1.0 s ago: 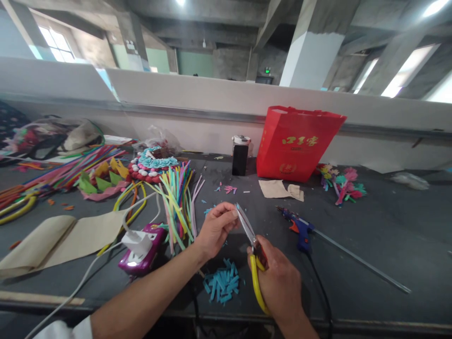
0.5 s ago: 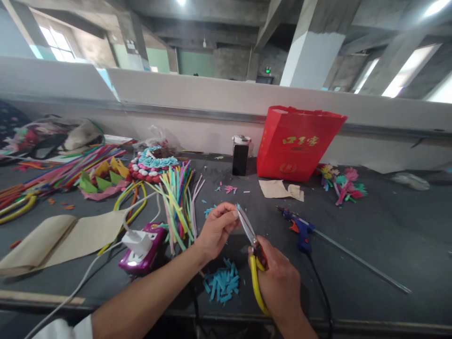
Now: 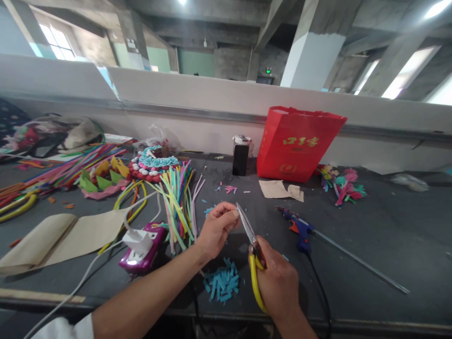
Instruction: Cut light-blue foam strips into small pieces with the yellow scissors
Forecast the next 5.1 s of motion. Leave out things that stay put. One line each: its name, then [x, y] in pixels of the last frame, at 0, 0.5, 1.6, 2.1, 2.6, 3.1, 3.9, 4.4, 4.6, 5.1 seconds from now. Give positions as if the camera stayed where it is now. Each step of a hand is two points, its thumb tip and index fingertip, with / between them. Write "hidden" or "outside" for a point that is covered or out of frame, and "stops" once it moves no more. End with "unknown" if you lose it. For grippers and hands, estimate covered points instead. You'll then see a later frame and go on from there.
yellow-handled scissors: [254, 251] [254, 252] [254, 252] [254, 253] [254, 252] [248, 253] outside outside stops
small light-blue foam strip: [237, 208] [237, 207] [236, 207] [236, 207] [237, 207] [234, 204] [216, 281] [219, 290] [218, 282] [218, 285]
left hand: [239, 212]/[236, 215] [239, 212]/[236, 214] [239, 212]/[235, 214] [239, 212]/[235, 214] [240, 213]/[235, 215] [236, 209]/[233, 212] [218, 297]/[213, 301] [221, 303]/[214, 308] [217, 296]/[212, 301] [219, 299]/[214, 304]
right hand: [257, 250]/[256, 239] [251, 251]/[255, 240] [251, 252]/[254, 242] [251, 253]/[254, 242] [253, 252]/[255, 241] [246, 249]/[247, 240] outside/[226, 316] outside/[232, 324] outside/[229, 320] outside/[229, 324]

